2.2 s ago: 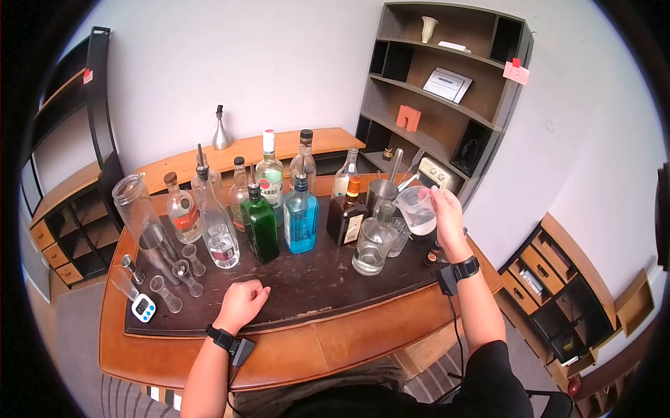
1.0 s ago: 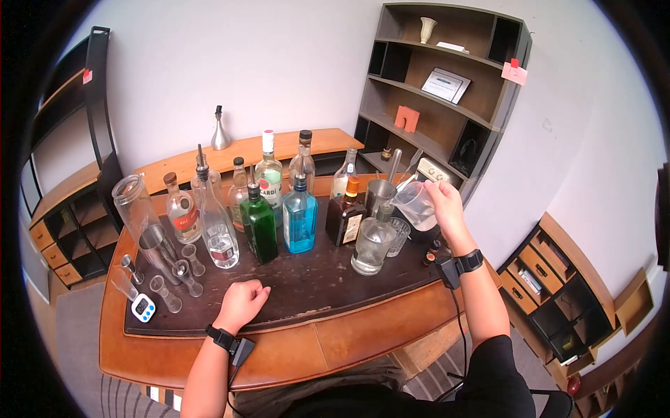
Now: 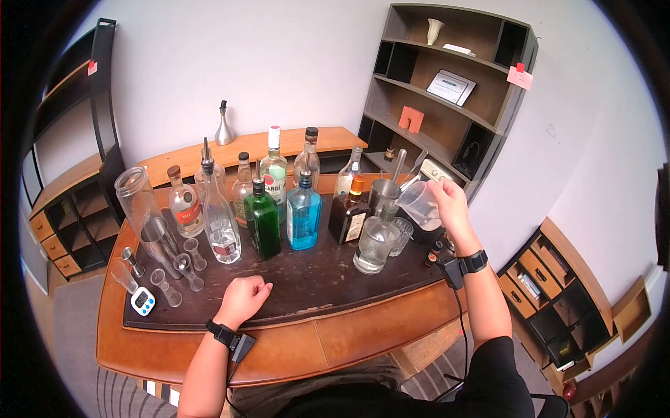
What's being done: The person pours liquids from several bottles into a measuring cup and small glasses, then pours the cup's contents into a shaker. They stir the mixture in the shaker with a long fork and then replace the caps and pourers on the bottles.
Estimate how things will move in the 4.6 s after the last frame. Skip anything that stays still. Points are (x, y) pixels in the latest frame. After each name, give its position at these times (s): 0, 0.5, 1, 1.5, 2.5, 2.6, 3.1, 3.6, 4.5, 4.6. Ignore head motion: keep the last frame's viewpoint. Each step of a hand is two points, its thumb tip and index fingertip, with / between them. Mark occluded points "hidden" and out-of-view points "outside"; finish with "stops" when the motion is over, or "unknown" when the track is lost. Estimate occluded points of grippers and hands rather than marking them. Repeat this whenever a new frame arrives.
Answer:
clear plastic measuring cup: (420, 206) (420, 206) (423, 199) (311, 279) stops
metal pourer with black stopper: hidden hidden hidden hidden hidden hidden (280, 284) (278, 281) (399, 192) (394, 196)
left hand: (270, 286)/(258, 294) (270, 287)/(258, 294) (271, 286)/(260, 293) (252, 268)/(243, 279) (206, 255)/(184, 235) (222, 264)/(214, 242) (271, 290)/(274, 286) (276, 288)/(269, 285) (261, 281)/(255, 278) (261, 281)/(255, 278)
right hand: (430, 182)/(432, 197) (430, 181)/(433, 196) (453, 182)/(443, 186) (331, 259)/(327, 264) (332, 261)/(328, 260) (329, 265)/(327, 261) (282, 293)/(285, 279) (282, 285)/(287, 281) (404, 181)/(408, 180) (397, 187)/(401, 186)

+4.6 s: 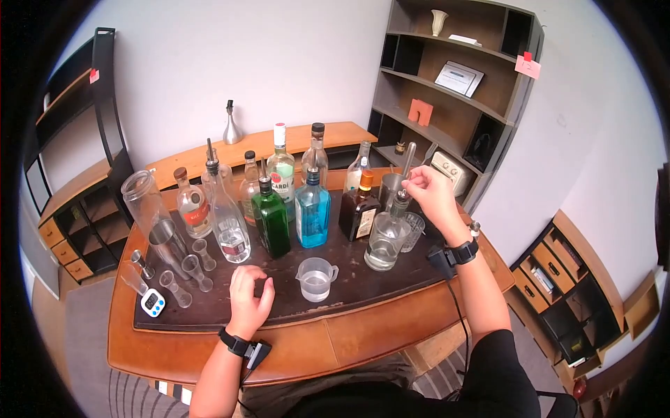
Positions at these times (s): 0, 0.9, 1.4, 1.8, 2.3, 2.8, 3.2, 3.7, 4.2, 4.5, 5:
left hand: (269, 281)/(263, 278) (269, 281)/(266, 278) (267, 272)/(267, 279) (263, 279)/(255, 286) (233, 196)/(211, 188) (240, 202)/(218, 193) (286, 209)/(262, 191) (286, 214)/(253, 190) (254, 251)/(257, 276) (258, 268)/(263, 295) (261, 267)/(265, 282)
right hand: (406, 182)/(410, 180) (400, 214)/(401, 209) (349, 270)/(350, 268) (350, 271)/(350, 266) (346, 275)/(358, 278) (348, 275)/(357, 277) (349, 275)/(357, 277) (352, 272)/(355, 272) (351, 274)/(363, 278) (408, 247)/(404, 250) (386, 166)/(384, 163)

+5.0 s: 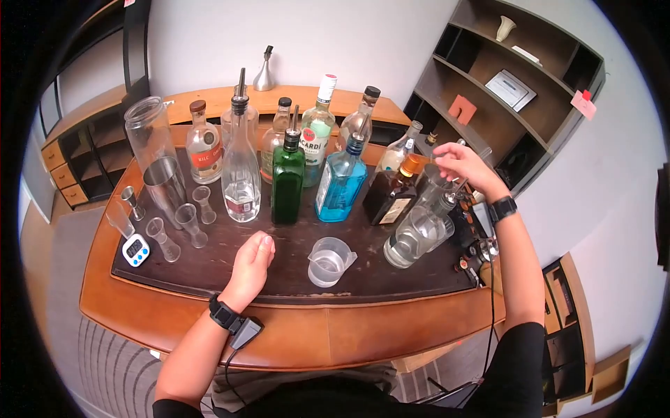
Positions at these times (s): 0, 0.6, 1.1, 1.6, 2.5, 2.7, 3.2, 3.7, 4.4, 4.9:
clear plastic measuring cup: (329, 262) (329, 262) (329, 262) (329, 262) (329, 262) (329, 262) (329, 262) (329, 262) (331, 268) (441, 154)
square brown liqueur bottle: (392, 196) (392, 196) (392, 196) (389, 197) (378, 204) stops
orange bottle cap: (412, 163) (412, 163) (415, 168) (406, 171) (395, 174) (396, 171) (398, 161) (369, 285) stops
right hand: (439, 157)/(436, 154) (422, 140)/(418, 134) (408, 161)/(416, 159) (401, 176)/(413, 169) (391, 168)/(395, 152) (396, 184)/(406, 165) (401, 167)/(403, 156) (374, 289)/(369, 277) (352, 264)/(348, 270) (485, 148)/(464, 143)

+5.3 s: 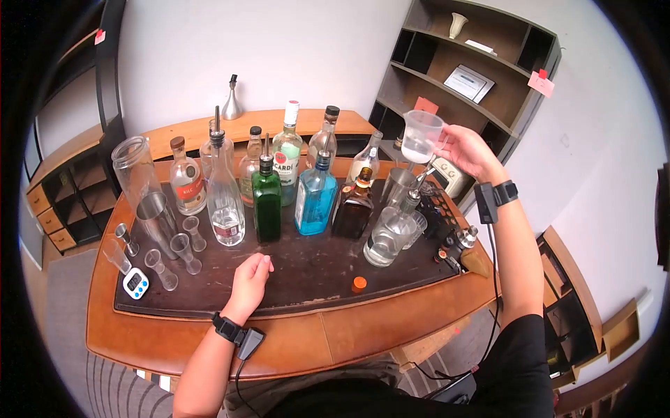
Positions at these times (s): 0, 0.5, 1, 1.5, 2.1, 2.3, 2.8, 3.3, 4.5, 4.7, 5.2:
clear plastic measuring cup: (421, 137) (395, 171) (394, 170) (395, 168) (396, 168) (396, 167) (396, 166) (396, 164) (395, 161) (396, 160) (400, 143)
right hand: (445, 124)/(431, 127) (407, 152)/(406, 159) (402, 151)/(404, 159) (400, 151)/(407, 157) (400, 150)/(406, 156) (400, 150)/(406, 155) (398, 147)/(409, 155) (397, 145)/(410, 154) (394, 143)/(405, 147) (396, 143)/(406, 147) (415, 122)/(416, 130)

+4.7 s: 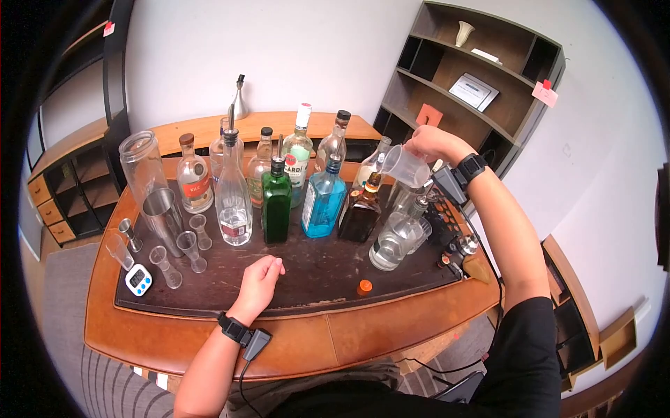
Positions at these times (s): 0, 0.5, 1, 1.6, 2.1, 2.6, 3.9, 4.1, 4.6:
clear plastic measuring cup: (405, 166) (411, 149) (331, 259) (312, 272) stops
orange bottle cap: (365, 287) (365, 287) (365, 287) (364, 282) (363, 277) (376, 173) (375, 179) stops
left hand: (279, 261)/(280, 274) (279, 261)/(279, 275) (269, 255)/(265, 273) (262, 256)/(267, 261) (264, 261)/(269, 262) (264, 262)/(270, 263) (267, 281)/(275, 284) (269, 281)/(275, 286) (256, 232)/(256, 252)
right hand: (406, 149)/(415, 153) (425, 130)/(426, 137) (354, 239)/(353, 243) (353, 272)/(355, 265) (365, 284)/(364, 269) (382, 173)/(375, 163) (340, 257)/(353, 271) (347, 256)/(349, 259) (348, 259)/(346, 256)

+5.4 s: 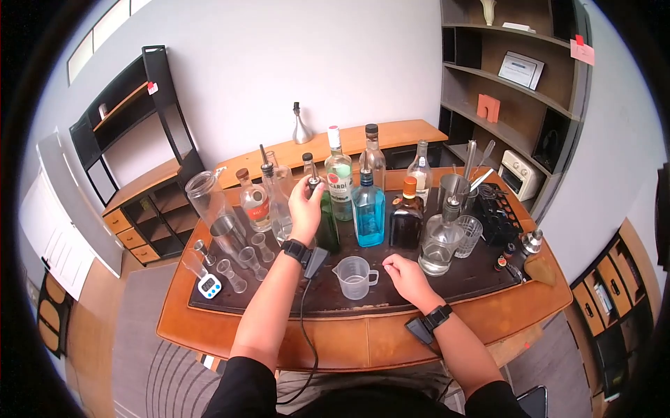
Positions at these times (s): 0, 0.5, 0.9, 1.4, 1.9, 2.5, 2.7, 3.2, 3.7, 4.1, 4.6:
metal pourer with black stopper: (314, 180) (314, 180) (313, 180) (314, 178) (312, 173) (307, 168) (312, 171) (317, 169) (247, 116) (252, 127) (253, 125)
left hand: (320, 185)/(314, 178) (320, 179)/(315, 180) (320, 178)/(315, 179) (320, 178)/(318, 179) (317, 174)/(315, 180) (313, 170)/(313, 175) (317, 169)/(317, 175) (324, 171)/(319, 168) (250, 111)/(253, 114) (255, 120)/(256, 124) (256, 119)/(257, 126)

